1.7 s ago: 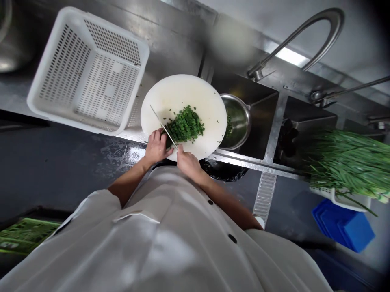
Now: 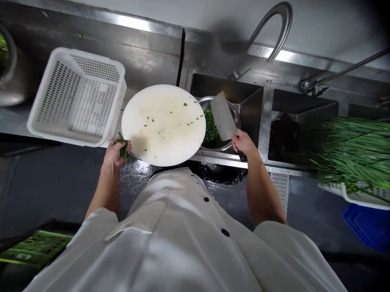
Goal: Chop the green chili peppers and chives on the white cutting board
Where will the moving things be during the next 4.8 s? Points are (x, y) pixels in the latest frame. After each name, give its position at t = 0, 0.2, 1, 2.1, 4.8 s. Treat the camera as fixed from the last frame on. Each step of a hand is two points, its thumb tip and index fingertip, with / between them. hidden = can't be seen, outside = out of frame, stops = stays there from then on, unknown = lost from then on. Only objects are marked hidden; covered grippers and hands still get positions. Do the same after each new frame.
steel cleaver with dark handle: hidden (193, 125) (228, 128) (229, 128) hidden
handful of chive leaf tips: (124, 148) (115, 152) (122, 158) (119, 156) hidden
left hand: (129, 143)/(120, 143) (118, 143)/(114, 146) (123, 153)/(120, 151) (122, 151)/(121, 147) outside

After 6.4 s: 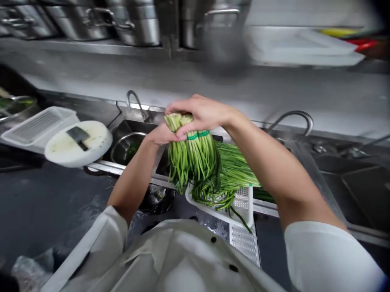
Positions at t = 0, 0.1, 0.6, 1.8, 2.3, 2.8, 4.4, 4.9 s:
bunch of long chives: (192, 154) (186, 156) (110, 161) outside outside outside hidden hidden
single chive stalk: hidden hidden hidden hidden hidden hidden (100, 196) (107, 197)
left hand: (186, 139)/(192, 118) (172, 147)/(179, 125) (24, 165)/(29, 159) unknown
right hand: (173, 135)/(170, 119) (155, 143)/(155, 130) (2, 116)/(50, 111) outside (32, 120)/(42, 120) (76, 150)/(81, 152) unknown

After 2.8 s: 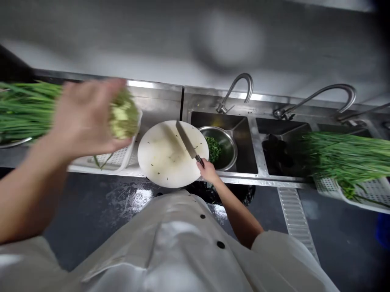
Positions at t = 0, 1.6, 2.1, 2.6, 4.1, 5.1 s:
steel cleaver with dark handle: (188, 143) hidden hidden hidden (194, 134) (204, 144)
bunch of long chives: (43, 111) hidden hidden hidden (159, 138) (152, 140)
single chive stalk: hidden (169, 199) (170, 197) (160, 194) hidden hidden
left hand: (136, 119)/(126, 89) (172, 227)/(174, 224) (168, 214)/(170, 214) (170, 212)/(172, 212) (183, 181)/(179, 164) (189, 158)/(185, 137)

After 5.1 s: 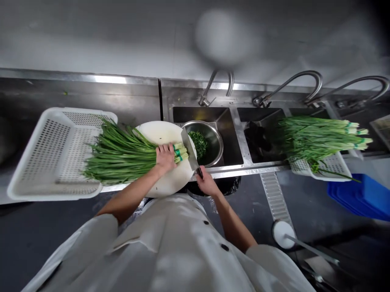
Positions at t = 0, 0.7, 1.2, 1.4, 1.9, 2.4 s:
steel cleaver with dark handle: (190, 151) (189, 154) (181, 153) (176, 144) (192, 146) (197, 154)
bunch of long chives: (131, 153) (127, 162) (125, 160) (128, 158) (116, 161) (121, 160)
left hand: (176, 163)/(169, 141) (173, 166)/(167, 145) (174, 166)/(170, 148) (175, 166)/(171, 147) (161, 175)/(162, 155) (190, 149)/(179, 140)
right hand: (194, 175)/(192, 169) (195, 180)/(194, 173) (193, 176)/(194, 175) (185, 166)/(187, 165) (195, 173)/(196, 173) (198, 171)/(200, 174)

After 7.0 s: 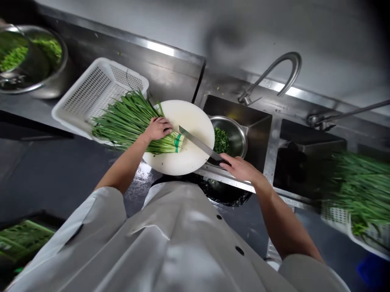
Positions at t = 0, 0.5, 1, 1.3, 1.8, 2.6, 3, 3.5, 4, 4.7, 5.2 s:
steel cleaver with dark handle: (200, 145) (196, 142) (198, 145) (194, 144) (200, 150) (213, 150) (184, 122) stops
green bundle band: (177, 148) (177, 148) (177, 148) (177, 148) (177, 148) (177, 148) (177, 148) (176, 155) (166, 164) (166, 166) (196, 170)
left hand: (172, 131)/(173, 129) (172, 131)/(174, 130) (172, 130)/(175, 130) (172, 131)/(175, 130) (173, 131)/(174, 129) (174, 130)/(173, 130) (173, 130)/(174, 128) (173, 141)/(175, 132) (166, 162)/(166, 160) (166, 164)/(163, 161) (171, 163)/(173, 153)
right hand: (220, 165)/(217, 158) (219, 157)/(217, 156) (226, 161)/(227, 160) (222, 158)/(222, 158) (230, 166)/(233, 166) (240, 160)/(239, 157) (194, 143)/(198, 137) (173, 158)/(173, 154) (174, 161)/(166, 164) (170, 167)/(168, 168) (195, 159)/(196, 161)

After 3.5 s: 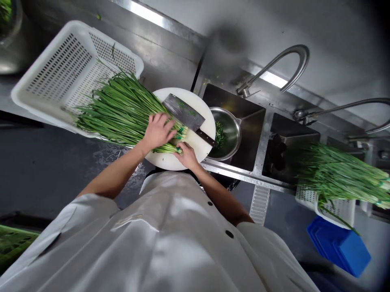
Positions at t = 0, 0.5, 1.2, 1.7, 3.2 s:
green bundle band: (179, 149) (171, 160) (171, 163) (201, 164) hidden
left hand: (175, 135)/(176, 125) (167, 157)/(166, 155) (168, 160)/(164, 156) (173, 158)/(174, 147) (176, 129)/(176, 127)
right hand: (174, 153)/(174, 148) (177, 157)/(169, 160) (173, 163)/(172, 164) (199, 154)/(199, 155) (190, 131)/(190, 130)

